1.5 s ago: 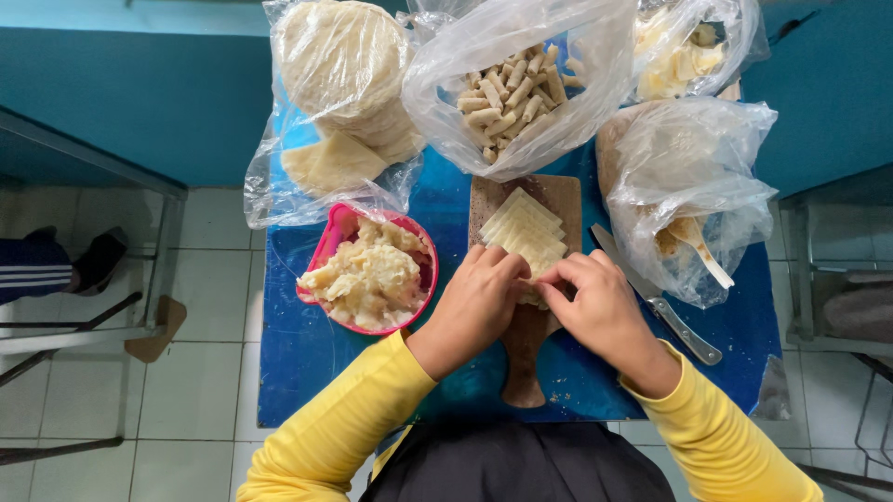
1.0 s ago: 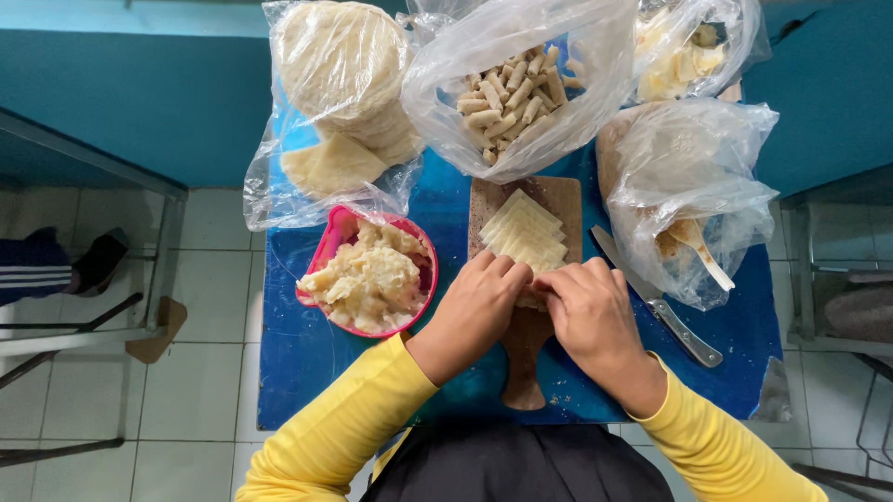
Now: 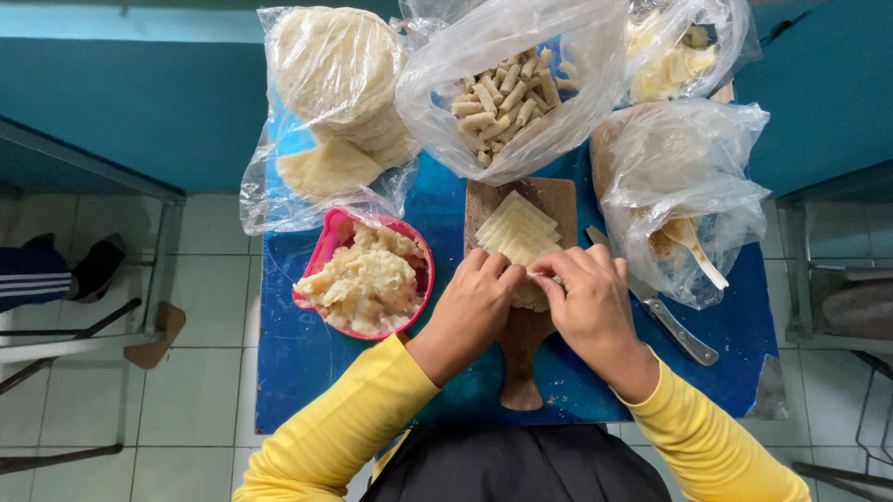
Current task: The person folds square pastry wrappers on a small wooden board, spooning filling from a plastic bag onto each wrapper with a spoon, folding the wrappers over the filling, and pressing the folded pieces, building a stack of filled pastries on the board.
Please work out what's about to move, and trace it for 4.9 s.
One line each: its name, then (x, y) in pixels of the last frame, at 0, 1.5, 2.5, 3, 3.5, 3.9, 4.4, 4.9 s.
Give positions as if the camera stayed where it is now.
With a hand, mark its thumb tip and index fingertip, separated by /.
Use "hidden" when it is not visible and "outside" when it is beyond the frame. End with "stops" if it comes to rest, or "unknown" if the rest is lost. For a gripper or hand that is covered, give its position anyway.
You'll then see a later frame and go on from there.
cream plastic spoon: (696, 251) (696, 251) (698, 221) (710, 228) (650, 280) (574, 287) (566, 288) (754, 275)
pale pastry wrapper: (532, 278) (560, 296) hidden hidden hidden hidden hidden hidden
left hand: (508, 292)/(516, 278) (544, 311)/(552, 296) (505, 287)/(487, 273) (510, 285)/(501, 274) (514, 290)/(506, 273) (511, 287)/(502, 281) (494, 288)/(493, 277) (499, 289)/(495, 284)
right hand: (541, 278)/(536, 275) (586, 290)/(561, 275) (684, 219)/(695, 201) (744, 222)/(732, 217) (706, 278)/(690, 272) (600, 291)/(596, 283) (590, 298)/(587, 292) (800, 287)/(785, 282)

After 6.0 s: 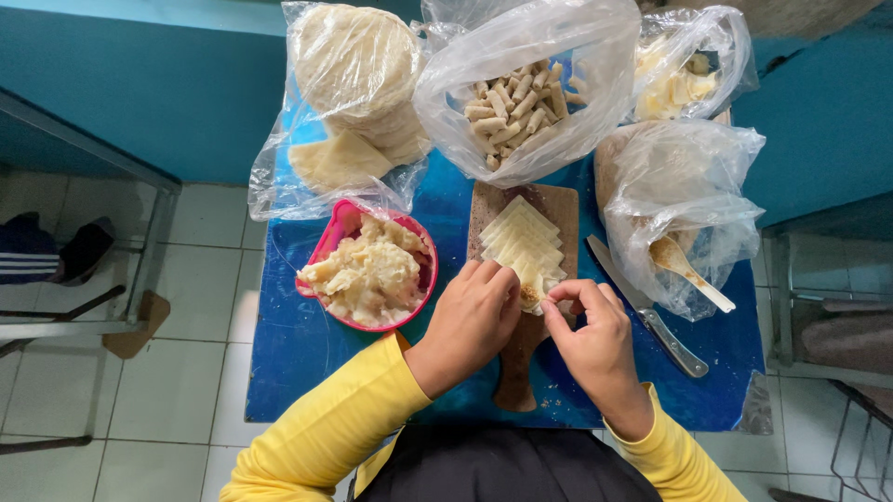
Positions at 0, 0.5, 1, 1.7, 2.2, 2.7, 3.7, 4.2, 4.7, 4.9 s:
pale pastry wrapper: (533, 293) (530, 294) (533, 297) (533, 290) (533, 289) (534, 282) (534, 276) (531, 271) stops
left hand: (516, 299)/(511, 294) (512, 297)/(527, 285) (509, 309)/(522, 296) (521, 306)/(521, 293) (517, 300)/(519, 295) (511, 293)/(521, 286) (506, 292)/(523, 282) (505, 292)/(518, 277) (506, 288)/(517, 272) (505, 286)/(519, 267)
right hand: (545, 305)/(556, 297) (538, 302)/(545, 287) (546, 316)/(537, 294) (543, 291)/(546, 290) (537, 301)/(543, 294) (542, 287)/(543, 280) (544, 288)/(537, 279) (539, 280)/(535, 275) (536, 275)/(533, 269) (538, 273)/(532, 261)

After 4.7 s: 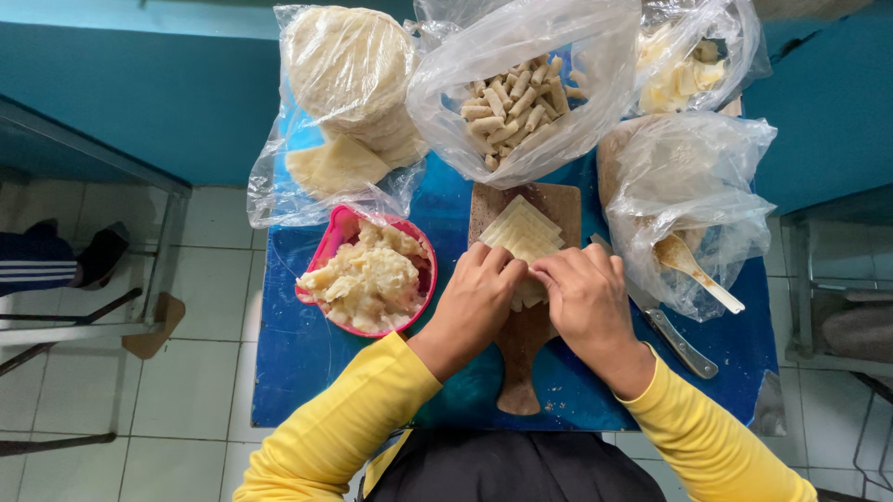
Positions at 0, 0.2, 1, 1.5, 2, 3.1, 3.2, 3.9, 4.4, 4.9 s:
cream plastic spoon: (698, 273) (698, 273) (698, 273) (698, 273) (700, 245) (581, 284) (569, 288) (726, 271) (700, 270) (700, 270)
pale pastry wrapper: (532, 269) (531, 266) (538, 201) hidden hidden hidden hidden hidden hidden hidden
left hand: (510, 288)/(520, 271) (508, 285)/(523, 266) (508, 273)/(509, 262) (515, 276)/(508, 260) (510, 282)/(494, 277) (505, 288)/(505, 268) (506, 288)/(506, 268) (518, 286)/(522, 260) (525, 289)/(535, 259) (530, 286)/(539, 270)
right hand: (539, 274)/(537, 269) (541, 273)/(535, 260) (540, 206)/(550, 186) (731, 256)/(762, 248) (704, 242)/(707, 233) (604, 285)/(595, 276) (583, 293)/(580, 283) (747, 282)/(748, 274) (559, 292)/(567, 284) (557, 285)/(571, 269)

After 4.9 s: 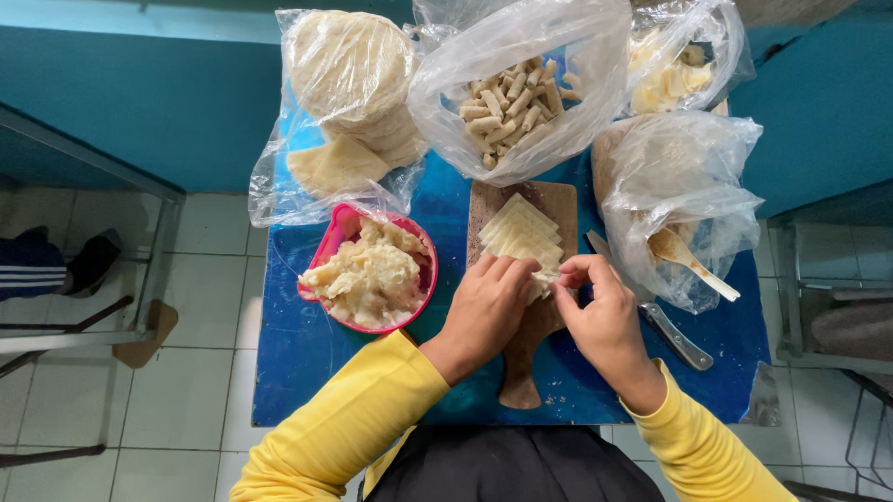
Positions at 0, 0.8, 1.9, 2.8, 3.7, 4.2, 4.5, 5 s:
pale pastry wrapper: (544, 282) (545, 280) (533, 271) (525, 263) (515, 239) (514, 238) (515, 228) hidden
left hand: (528, 284)/(536, 268) (527, 294)/(538, 278) (521, 275)/(521, 267) (508, 274)/(517, 268) (496, 237)/(497, 234) (503, 243)/(504, 219) stops
right hand: (554, 283)/(567, 267) (559, 280)/(561, 261) (536, 274)/(542, 272) (529, 268)/(530, 260) (514, 231)/(513, 229) (520, 232)/(515, 221) (519, 220)/(519, 208) (582, 119)/(611, 50)

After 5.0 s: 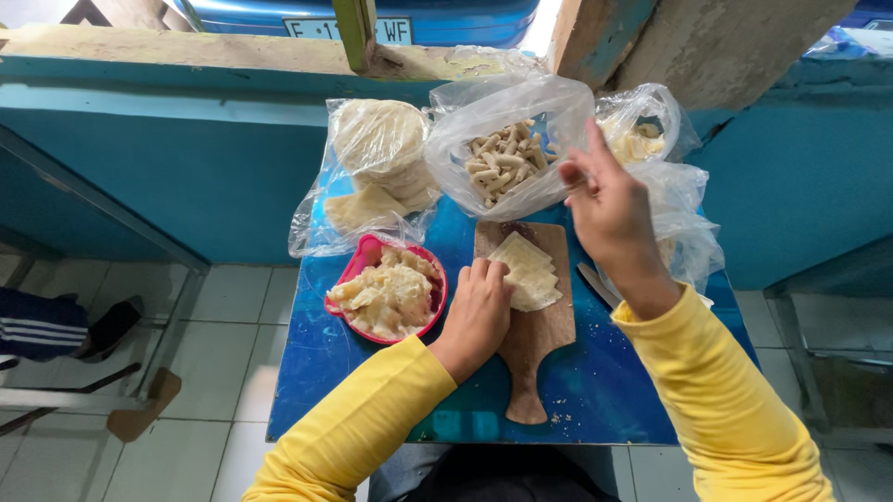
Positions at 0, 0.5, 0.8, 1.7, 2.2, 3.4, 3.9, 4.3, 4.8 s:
cream plastic spoon: (667, 281) (667, 281) (668, 260) (650, 290) (558, 287) (619, 258) stops
kitchen knife: (601, 289) (601, 289) (601, 289) (601, 289) (601, 289) (641, 345) (819, 266) (768, 267) (704, 269)
plastic bag of brown filling: (667, 233) (667, 233) (667, 233) (667, 233) (667, 233) (667, 233) (667, 233) (648, 240) (637, 249)
left hand: (509, 289)/(506, 273) (505, 286)/(501, 258) (502, 287)/(499, 258) (500, 297)/(494, 289) (502, 303)/(496, 298) stops
right hand: (562, 173)/(579, 125) (676, 298)/(704, 275) (671, 261)/(675, 254) (693, 285)/(676, 286) (578, 306)/(568, 290) (646, 374)/(666, 363) (809, 300)/(836, 305) (691, 251)/(700, 230) (680, 269)/(693, 258)

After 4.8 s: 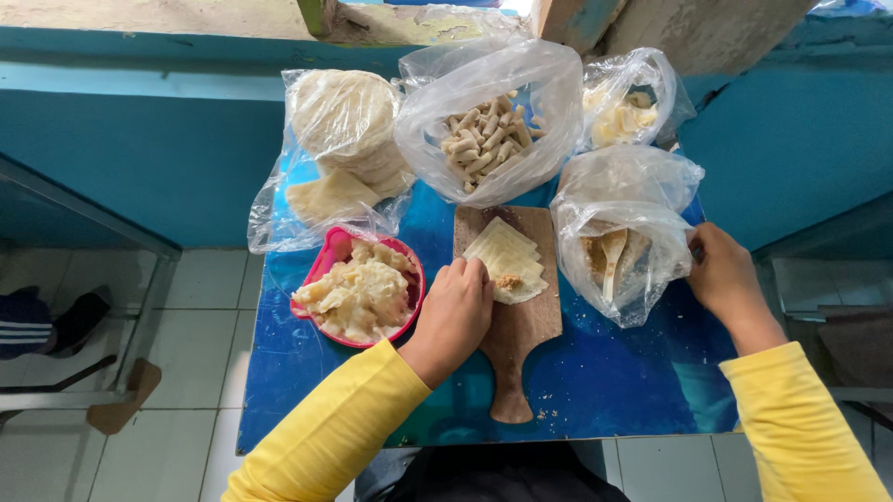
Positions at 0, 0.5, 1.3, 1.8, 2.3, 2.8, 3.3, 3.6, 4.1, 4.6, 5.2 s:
kitchen knife: (695, 248) (677, 270) stops
plastic bag of brown filling: (625, 230) (623, 218) (635, 207) stops
left hand: (490, 284)/(481, 280) (493, 287)/(482, 279) (493, 288)/(482, 279) (490, 287)/(482, 280) (499, 285)/(491, 277) (504, 292)/(511, 271) (497, 300)/(505, 286) (509, 299)/(504, 288) (504, 282)/(496, 274) (505, 286)/(504, 278) (502, 280)/(505, 273)
right hand: (668, 245)/(682, 233) (577, 265)/(572, 242) (600, 257)/(594, 219) (534, 285)/(543, 281) (524, 295)/(511, 277) (531, 284)/(527, 258) (532, 303)/(523, 282) (523, 283)/(524, 276) (518, 277)/(530, 277) (523, 284)/(518, 275) (520, 273)/(516, 269)

